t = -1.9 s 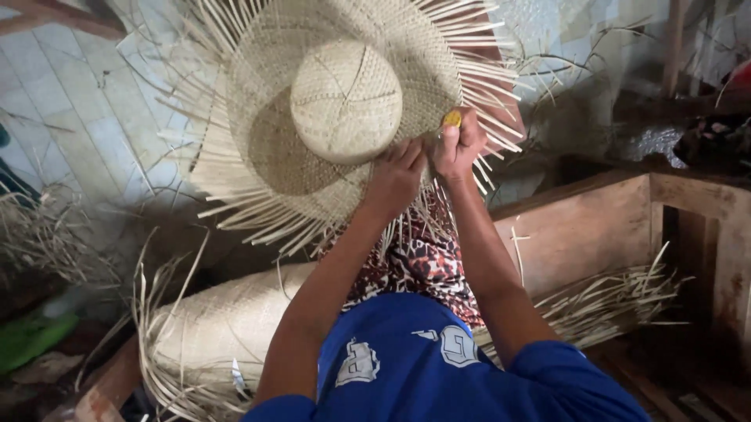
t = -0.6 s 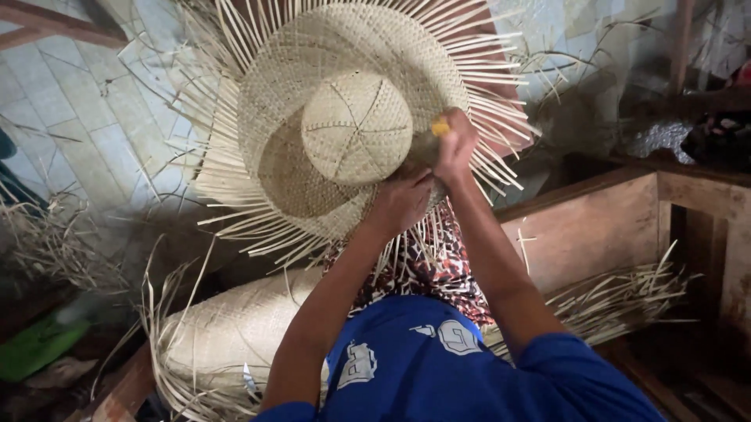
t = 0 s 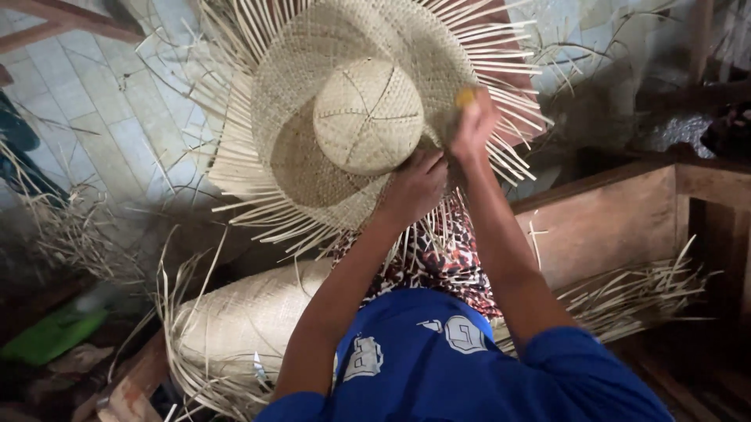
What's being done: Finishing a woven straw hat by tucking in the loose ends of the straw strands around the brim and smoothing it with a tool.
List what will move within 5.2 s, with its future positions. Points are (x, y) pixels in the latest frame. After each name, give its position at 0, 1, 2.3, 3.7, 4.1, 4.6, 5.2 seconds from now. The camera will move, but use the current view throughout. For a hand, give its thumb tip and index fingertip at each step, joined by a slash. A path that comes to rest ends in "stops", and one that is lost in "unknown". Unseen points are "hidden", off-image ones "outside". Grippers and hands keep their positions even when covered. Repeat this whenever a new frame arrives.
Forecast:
woven straw hat: (367, 115) (362, 119) (360, 132) (367, 127) (368, 130) (364, 131) (373, 132)
small clear bottle with yellow cap: (461, 107) (470, 102) (470, 95) (456, 38) (460, 116) (444, 128) (434, 105)
right hand: (462, 103)/(458, 92) (480, 93)/(469, 92) (482, 86)/(468, 80) (479, 30)/(462, 37) (471, 103)/(458, 101) (448, 119)/(442, 119) (435, 94)/(436, 96)

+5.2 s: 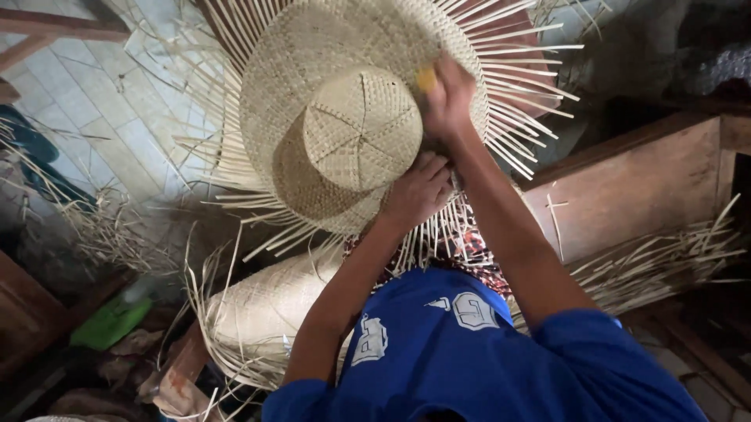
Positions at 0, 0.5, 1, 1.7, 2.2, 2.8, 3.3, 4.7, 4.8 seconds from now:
small clear bottle with yellow cap: (424, 88) (454, 102) (474, 123) (484, 42) (561, 85) (476, 110) (468, 128) (384, 10) (401, 28)
left hand: (447, 180)/(449, 166) (446, 173)/(445, 168) (449, 172)/(448, 153) (451, 170)/(453, 145) (454, 162)/(454, 135) (448, 166)/(446, 153) (446, 176)/(447, 158) (445, 174)/(447, 170) (446, 173)/(448, 163)
right hand: (423, 75)/(426, 77) (462, 83)/(449, 81) (480, 112)/(471, 107) (497, 39)/(484, 33) (609, 80)/(567, 65) (491, 104)/(471, 97) (470, 115)/(464, 107) outside (409, 4)/(410, 13)

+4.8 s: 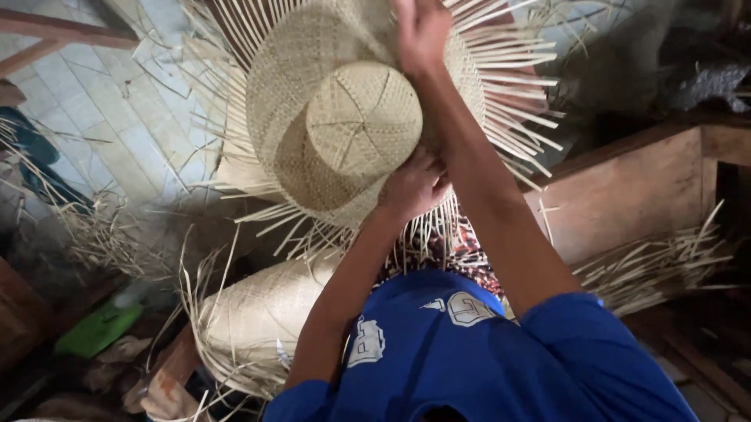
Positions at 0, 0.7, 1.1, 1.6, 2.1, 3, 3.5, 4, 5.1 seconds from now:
woven straw hat: (364, 116) (357, 120) (355, 115) (352, 124) (360, 122) (347, 122) stops
small clear bottle with yellow cap: (400, 31) (476, 113) (468, 25) (458, 18) (455, 5) (456, 24) (442, 18) (409, 13) (374, 13)
left hand: (444, 173)/(447, 163) (445, 164)/(449, 147) (448, 164)/(447, 152) (448, 166)/(448, 156) (448, 177)/(447, 170) (442, 167)/(441, 160) (435, 170)/(442, 154) (434, 168)/(444, 148) (433, 175)/(443, 161)
right hand: (408, 7)/(409, 17) (486, 102)/(471, 89) (478, 28)/(474, 5) (482, 0)/(467, 6) (452, 22)/outside (472, 9)/(458, 9) (455, 17)/(452, 11) outside (383, 1)/(386, 13)

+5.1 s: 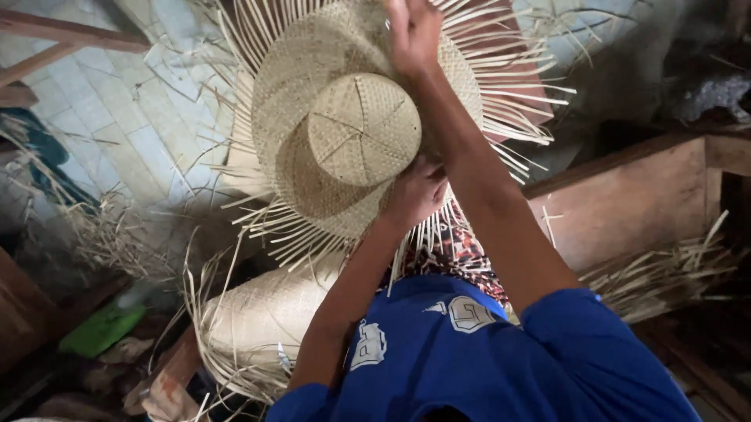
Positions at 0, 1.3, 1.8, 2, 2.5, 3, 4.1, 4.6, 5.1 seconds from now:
woven straw hat: (364, 125) (364, 125) (374, 97) (381, 104) (375, 108) stops
small clear bottle with yellow cap: (388, 20) (479, 121) (485, 122) (488, 123) (476, 71) hidden (453, 72) hidden hidden
right hand: (398, 9)/(400, 20) (485, 78)/(476, 64) unknown

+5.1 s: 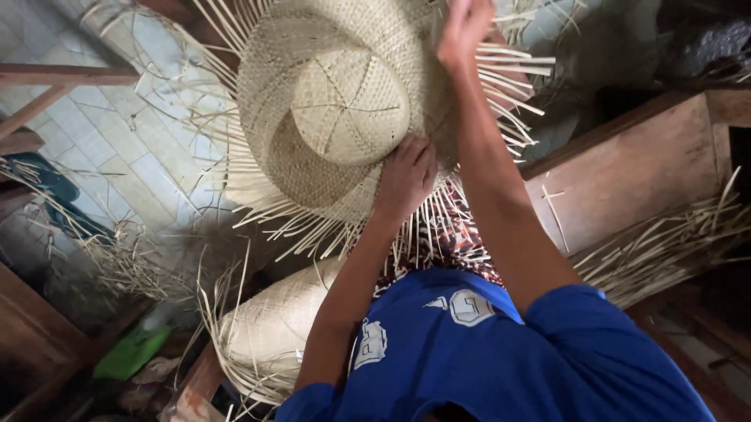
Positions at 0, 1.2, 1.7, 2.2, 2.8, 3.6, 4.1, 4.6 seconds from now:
woven straw hat: (350, 104) (348, 107) (349, 103) (352, 108) (348, 105) (346, 101) (346, 102) (348, 89)
small clear bottle with yellow cap: hidden hidden (437, 6) (424, 17) (439, 51) (459, 97) (471, 83) hidden

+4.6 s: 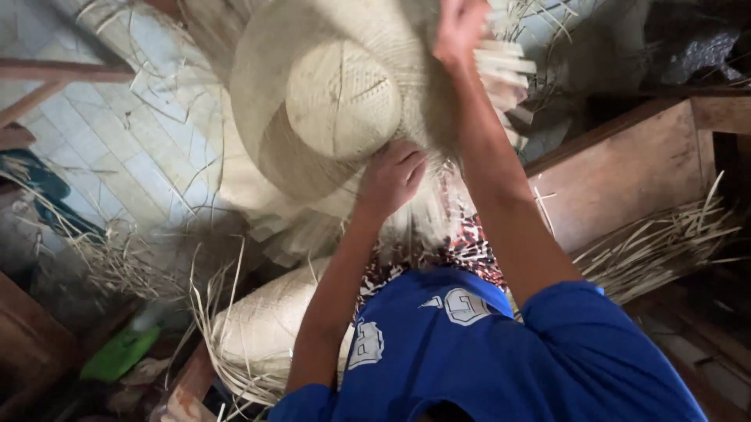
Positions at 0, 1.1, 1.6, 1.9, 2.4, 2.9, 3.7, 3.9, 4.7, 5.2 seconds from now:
woven straw hat: (344, 98) (338, 115) (342, 115) (340, 118) (340, 115) (337, 109) (339, 120) (339, 115) (347, 106) (349, 112)
small clear bottle with yellow cap: hidden hidden hidden (422, 117) (437, 109) (447, 75) (438, 56) (403, 22) hidden hidden
right hand: outside (434, 6)/outside (398, 22)/(398, 5) (418, 98)/(415, 92) (438, 93)/(428, 92) (447, 65)/(443, 60) (431, 55)/(441, 32) (445, 7)/outside unknown

